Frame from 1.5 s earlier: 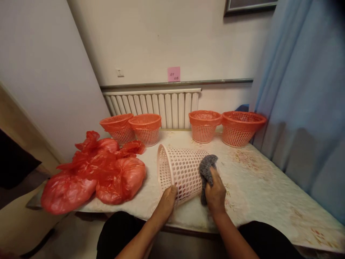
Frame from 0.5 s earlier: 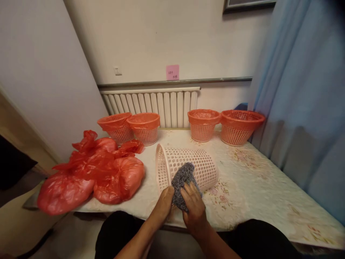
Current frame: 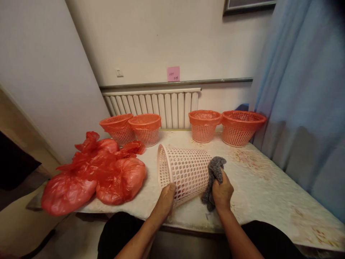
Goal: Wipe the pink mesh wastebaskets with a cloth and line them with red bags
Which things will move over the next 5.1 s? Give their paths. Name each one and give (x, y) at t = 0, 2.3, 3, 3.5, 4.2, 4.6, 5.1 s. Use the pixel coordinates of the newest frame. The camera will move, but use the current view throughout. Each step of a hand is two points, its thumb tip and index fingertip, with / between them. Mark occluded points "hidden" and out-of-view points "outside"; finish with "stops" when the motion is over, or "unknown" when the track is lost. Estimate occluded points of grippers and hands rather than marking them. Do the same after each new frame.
gray cleaning cloth: (214, 178) (189, 178) (192, 177) (185, 180) (191, 177) (185, 183) (211, 172)
left hand: (174, 181)/(185, 185) (177, 180)/(186, 183) (172, 172)/(186, 176) (175, 180)/(185, 182) (173, 171)/(185, 174) (174, 175)/(184, 178) (173, 177)/(184, 179)
right hand: (217, 179)/(220, 167) (197, 196)/(190, 180) (195, 197)/(190, 180) (195, 199)/(186, 183) (195, 197)/(190, 180) (191, 204)/(182, 189) (215, 181)/(215, 167)

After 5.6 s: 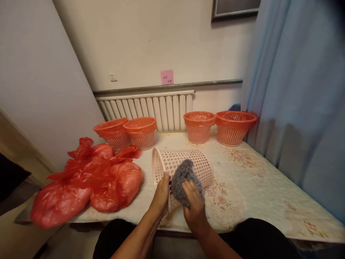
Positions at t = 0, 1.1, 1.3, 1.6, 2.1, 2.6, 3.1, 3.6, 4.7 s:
gray cleaning cloth: (184, 180) (200, 170) (182, 184) (182, 183) (209, 174) (179, 186) (187, 178) (205, 171) (207, 180)
left hand: (167, 171)/(180, 175) (169, 175)/(181, 176) (168, 170)/(180, 174) (171, 176)/(181, 179) (170, 178)/(181, 180) (166, 167)/(178, 171) (170, 179)/(180, 183) (168, 175)/(180, 179) (167, 178)/(178, 183)
right hand: (189, 201)/(183, 184) (201, 187)/(201, 171) (187, 204)/(180, 188) (188, 204)/(179, 190) (211, 181)/(212, 167) (184, 206)/(176, 192) (196, 195)/(188, 180) (206, 184)/(206, 170) (213, 181)/(213, 167)

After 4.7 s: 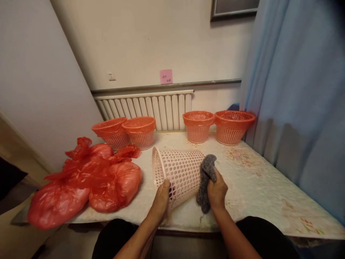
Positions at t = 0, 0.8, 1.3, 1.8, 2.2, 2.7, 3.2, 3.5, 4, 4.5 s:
gray cleaning cloth: (206, 180) (179, 188) (199, 182) (191, 181) (176, 194) (176, 192) (206, 187) (192, 186) (179, 190) (196, 195)
left hand: (167, 178)/(178, 182) (167, 175)/(177, 183) (166, 175)/(176, 178) (165, 173)/(177, 176) (165, 181)/(173, 188) (165, 178)/(172, 188) (164, 178)/(175, 180) (164, 173)/(176, 175) (169, 186)/(173, 189) (170, 184)/(172, 192)
right hand: (212, 180)/(212, 167) (182, 207)/(175, 198) (206, 184)/(201, 175) (195, 193)/(190, 183) (180, 218)/(172, 210) (182, 212)/(174, 207) (214, 179)/(212, 172) (197, 192)/(193, 181) (189, 204)/(181, 192) (203, 185)/(202, 178)

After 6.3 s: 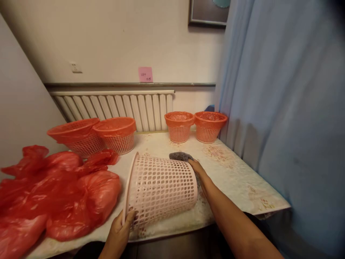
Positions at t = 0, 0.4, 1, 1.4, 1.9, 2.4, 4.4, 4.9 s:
pink mesh wastebasket: (160, 189) (159, 191) (161, 183) (154, 187) (159, 188) (155, 189) hidden (167, 173)
gray cleaning cloth: (182, 158) (180, 171) (174, 201) (170, 225) (199, 199) (196, 203) stops
empty red plastic bag: (101, 159) (101, 159) (101, 159) (101, 159) (101, 159) (101, 159) hidden (98, 147)
left hand: (136, 209)/(137, 213) (134, 207)/(135, 211) (144, 213)/(146, 210) (157, 216)/(161, 211) (161, 225)/(165, 227) (168, 225)/(170, 223) unknown
right hand: (188, 160)/(186, 161) (187, 172)/(185, 176) unknown

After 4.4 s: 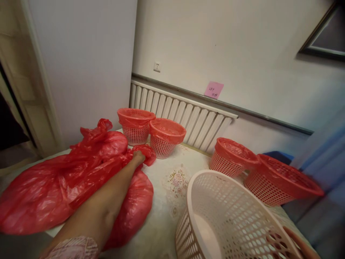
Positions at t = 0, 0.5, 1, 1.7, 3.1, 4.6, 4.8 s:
pink mesh wastebasket: hidden (240, 250) outside stops
empty red plastic bag: hidden (149, 142) (177, 162) outside (307, 230) (261, 238) (248, 228)

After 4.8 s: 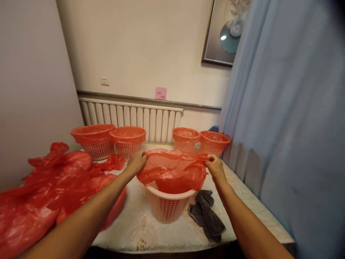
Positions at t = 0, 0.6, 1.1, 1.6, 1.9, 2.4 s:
right hand: (205, 161)/(205, 158) (196, 156)/(194, 155) (193, 165)/(194, 165) (197, 155)/(195, 156) (195, 157)/(193, 151) (199, 152)/(198, 152)

